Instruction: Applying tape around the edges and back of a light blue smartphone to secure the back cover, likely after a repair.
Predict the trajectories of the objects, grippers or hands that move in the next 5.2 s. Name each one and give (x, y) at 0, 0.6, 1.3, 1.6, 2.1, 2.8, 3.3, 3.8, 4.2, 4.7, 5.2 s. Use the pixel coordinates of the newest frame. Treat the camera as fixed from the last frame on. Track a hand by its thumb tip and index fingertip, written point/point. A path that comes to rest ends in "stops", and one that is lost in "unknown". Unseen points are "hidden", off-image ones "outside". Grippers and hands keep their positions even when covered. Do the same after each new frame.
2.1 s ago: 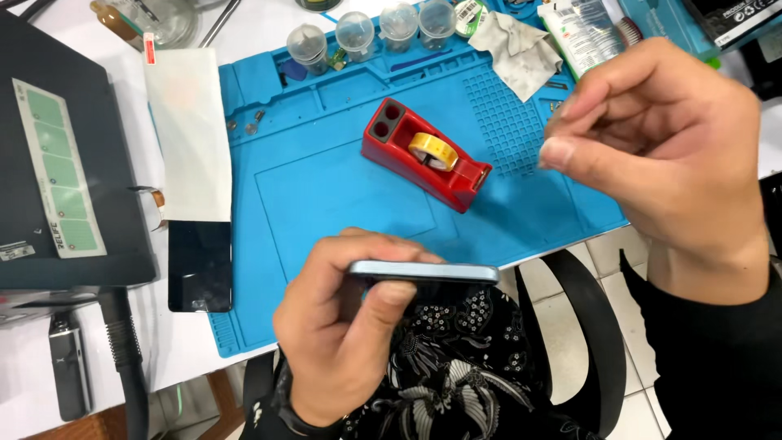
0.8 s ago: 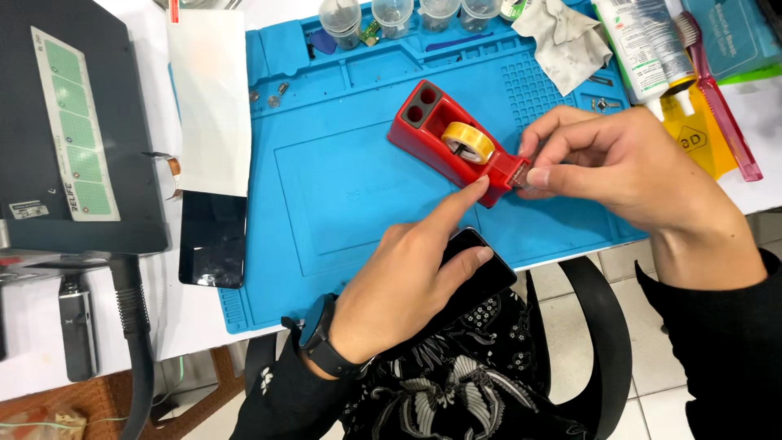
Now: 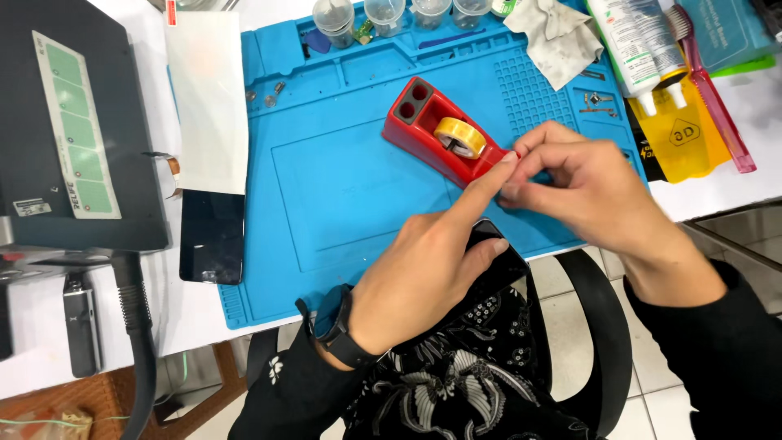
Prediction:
light blue smartphone: (483, 269) (438, 227) (476, 235) (487, 245) (533, 238) (357, 169) (374, 192) (360, 177) (361, 175) (364, 183) (368, 198)
left hand: (499, 251)/(508, 160) (381, 201)/(380, 177) (417, 277)/(429, 274) (433, 270)/(428, 269) (371, 288)/(418, 257) (395, 211)/(353, 151) (444, 228)/(376, 179) (441, 228)/(348, 167) (448, 231)/(357, 174) (455, 237)/(352, 183) (471, 252)/(365, 205)
right hand: (508, 189)/(509, 191) (517, 262)/(539, 195) (536, 252)/(560, 199) (530, 255)/(556, 198) (590, 241)/(662, 122) (500, 261)/(556, 160) (485, 235)/(534, 171) (534, 284)/(488, 227) (504, 282)/(485, 232) (514, 233)/(500, 215) (496, 222)/(509, 236)

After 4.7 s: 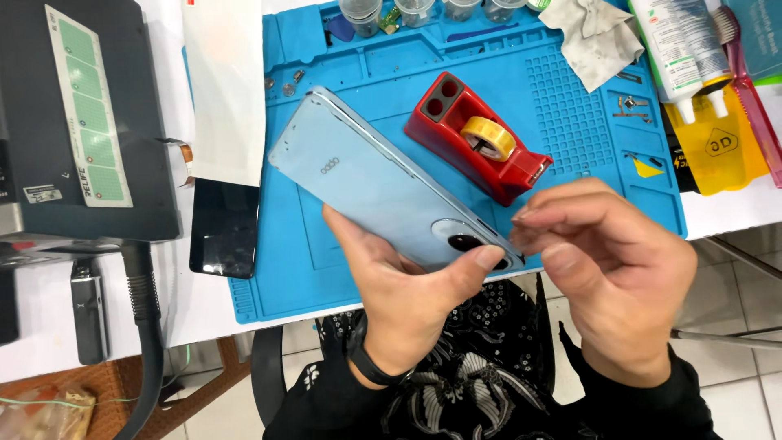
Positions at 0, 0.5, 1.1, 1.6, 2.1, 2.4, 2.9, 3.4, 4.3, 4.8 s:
light blue smartphone: (391, 186) (394, 203) (391, 239) (389, 245) (433, 245) (472, 268) (514, 284) (502, 281) (520, 281) (503, 278)
strip of clear tape: hidden hidden hidden hidden hidden hidden hidden (543, 177) (536, 204) (544, 233)
left hand: (488, 249)/(376, 184) (502, 266)/(389, 209) (465, 287)/(397, 234) (422, 279)/(389, 227) (391, 247)/(344, 205) (440, 264)/(423, 243) (508, 264)/(506, 175) (502, 266)/(507, 174) (528, 276)/(541, 168) (485, 271)/(464, 178)
right hand: (549, 248)/(531, 225) (527, 233)/(539, 248) (513, 290)/(504, 272) (519, 319)/(513, 269) (531, 279)/(526, 257) (556, 275)/(543, 264) (530, 146)/(523, 156) (561, 178)/(554, 183) (548, 214)/(552, 211) (557, 299)/(567, 231)

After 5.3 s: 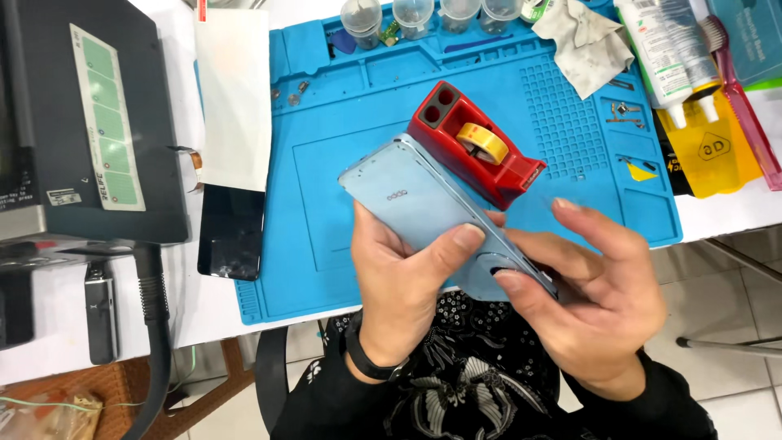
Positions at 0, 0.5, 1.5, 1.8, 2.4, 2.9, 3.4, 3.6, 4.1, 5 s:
light blue smartphone: (442, 220) (442, 215) (440, 236) (446, 253) (452, 293) (445, 286) (490, 294) (486, 292) (495, 286) (487, 244)
strip of clear tape: hidden hidden hidden hidden hidden hidden hidden hidden (541, 184) (582, 212)
left hand: (479, 230)/(429, 168) (457, 230)/(405, 158) (490, 254)/(418, 199) (497, 273)/(427, 210) (490, 341)/(442, 252) (459, 296)/(434, 241) (510, 301)/(508, 189) (508, 298)/(502, 178) (514, 295)/(515, 174) (492, 247)/(461, 181)
right hand: (503, 276)/(566, 211) (580, 338)/(507, 236) (519, 248)/(518, 228) (521, 250)/(524, 253) (502, 307)/(459, 249) (539, 234)/(517, 223) (521, 159)/(520, 172) (520, 161)/(522, 174) (558, 187)/(551, 188) (592, 204)/(608, 193)

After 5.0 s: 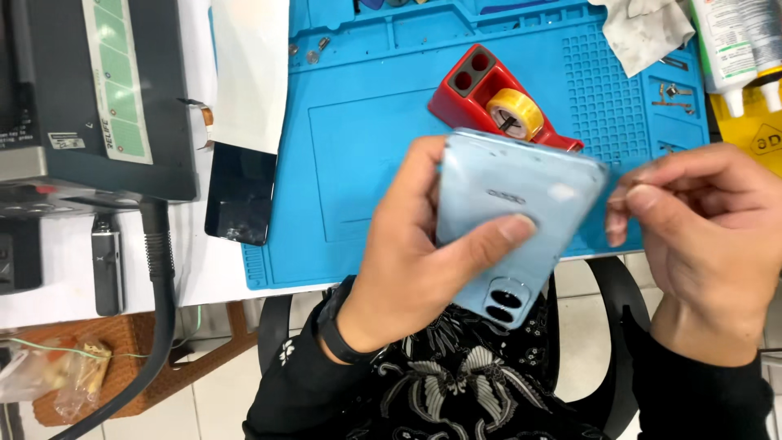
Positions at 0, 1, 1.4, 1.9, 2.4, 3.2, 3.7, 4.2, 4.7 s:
light blue smartphone: (513, 226) (450, 242) (454, 292) (437, 287) (427, 328) (473, 423) (553, 365) (526, 289) (503, 281)
strip of clear tape: (615, 202) (524, 169) hidden hidden hidden hidden hidden hidden hidden
left hand: (521, 229)/(490, 155) (363, 224)/(376, 193) (391, 259)/(406, 224) (392, 252)/(399, 229) (421, 299)/(405, 282) (489, 408)/(476, 333) (547, 325)/(540, 308) (552, 242)/(546, 163) (540, 247)/(540, 168)
right hand: (628, 193)/(647, 182) (512, 269)/(549, 172) (527, 397)/(456, 258) (468, 365)/(417, 251) (450, 276)/(449, 258) (476, 416)/(433, 320) (611, 234)/(577, 227) (569, 133)/(557, 145) (594, 167)/(587, 175)

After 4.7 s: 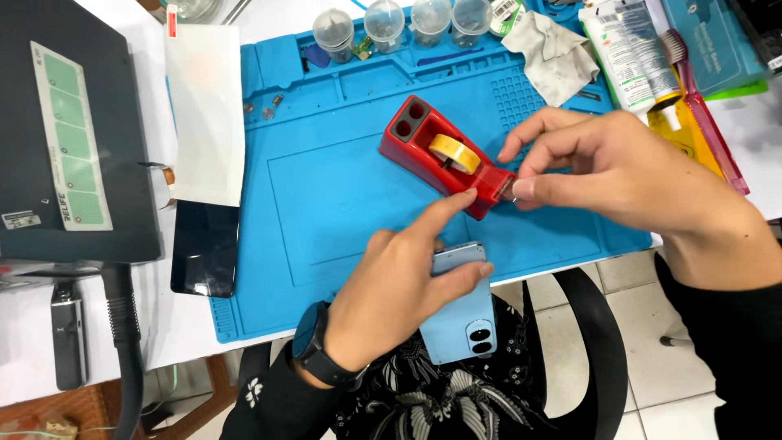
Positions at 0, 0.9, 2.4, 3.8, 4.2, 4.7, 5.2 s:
light blue smartphone: (457, 306) (484, 311) (489, 276) (462, 277) (452, 300) (453, 307) (463, 322)
strip of clear tape: (508, 191) (521, 258) (563, 216) (552, 237) (515, 271) (444, 267) (490, 239)
left hand: (485, 270)/(478, 197) (511, 278)/(496, 178) (420, 266)/(443, 194) (415, 277)/(424, 235) (441, 285)/(444, 244) (434, 287)/(434, 253) (451, 295)/(451, 275)
right hand: (523, 192)/(519, 200) (535, 251)/(545, 238) (536, 272)/(582, 217) (504, 296)/(574, 248) (613, 381)/(540, 270) (544, 359)/(466, 267) (544, 275)/(517, 212)

